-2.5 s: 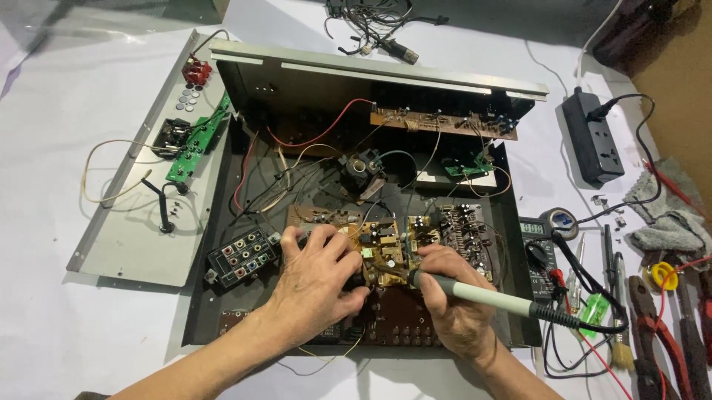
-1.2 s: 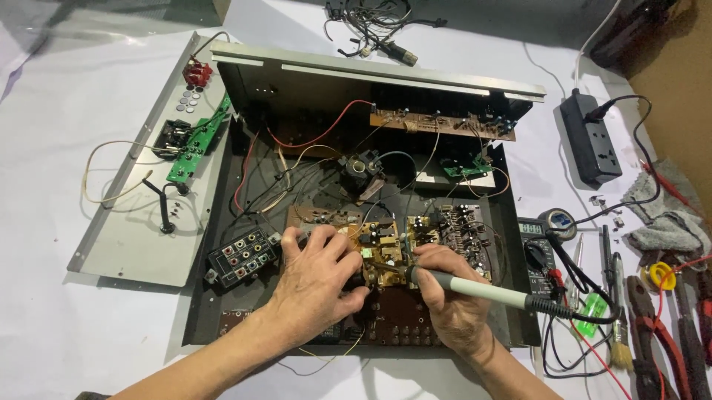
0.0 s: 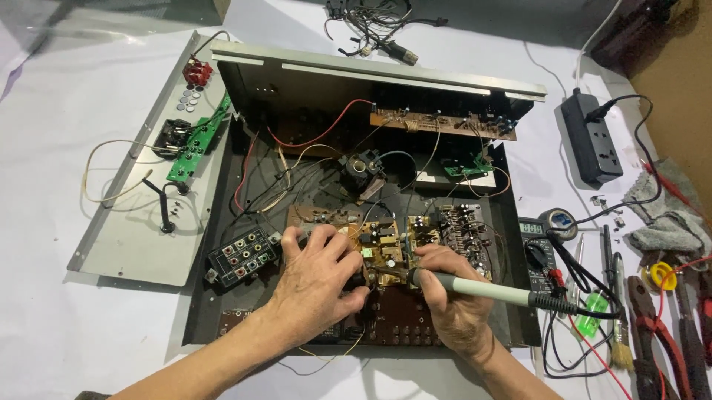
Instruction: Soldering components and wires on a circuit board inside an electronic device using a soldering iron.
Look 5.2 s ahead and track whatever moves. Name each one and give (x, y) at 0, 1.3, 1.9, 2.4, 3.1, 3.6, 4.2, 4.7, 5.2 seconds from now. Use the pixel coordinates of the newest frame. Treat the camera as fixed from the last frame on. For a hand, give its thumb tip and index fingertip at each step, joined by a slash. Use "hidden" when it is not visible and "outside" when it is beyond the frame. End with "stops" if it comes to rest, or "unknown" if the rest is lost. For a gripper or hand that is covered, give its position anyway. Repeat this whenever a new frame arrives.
left hand: (359, 288)/(351, 271) (362, 289)/(353, 269) (361, 288)/(352, 270) (374, 297)/(361, 262) (361, 290)/(353, 292) stops
right hand: (422, 273)/(422, 271) (421, 273)/(421, 269) (423, 273)/(421, 271) (437, 267)/(432, 264) (422, 276)/(422, 267) stops

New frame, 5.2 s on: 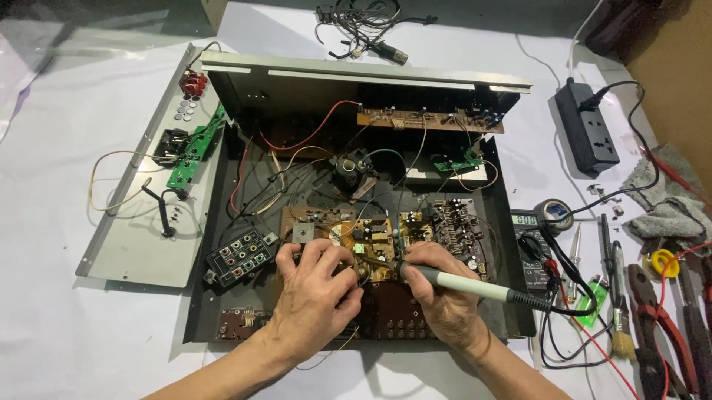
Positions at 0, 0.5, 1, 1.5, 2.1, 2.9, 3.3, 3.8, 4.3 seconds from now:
white and gray soldering iron: (452, 281) (451, 281) (456, 281) (454, 281) (455, 247) (451, 248) (446, 247) stops
left hand: (357, 287)/(348, 286) (357, 288)/(349, 287) (357, 288)/(351, 285) (356, 287)/(349, 286) (337, 246)/(336, 235) (294, 235)/(315, 242) (291, 233)/(320, 237) (330, 248)/(332, 242) (331, 233)/(330, 241)
right hand: (408, 269)/(407, 263) (407, 270)/(406, 263) (412, 270)/(409, 267) (410, 269)/(409, 263) (411, 246)/(407, 240) (414, 243)/(409, 241) (407, 247)/(405, 242) stops

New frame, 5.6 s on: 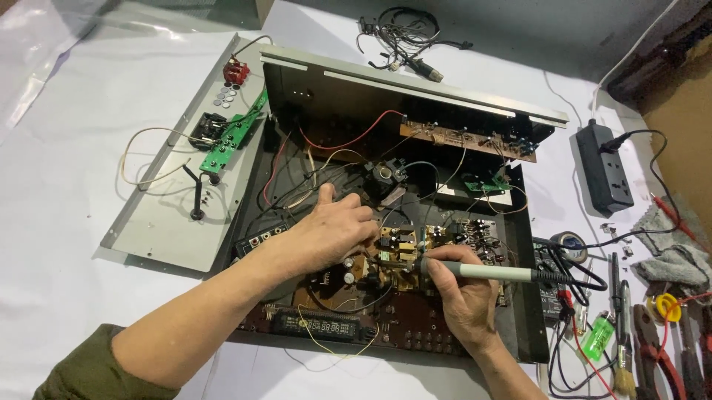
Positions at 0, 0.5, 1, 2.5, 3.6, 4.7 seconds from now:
left hand: (355, 233)/(353, 246) (363, 246)/(359, 246) stops

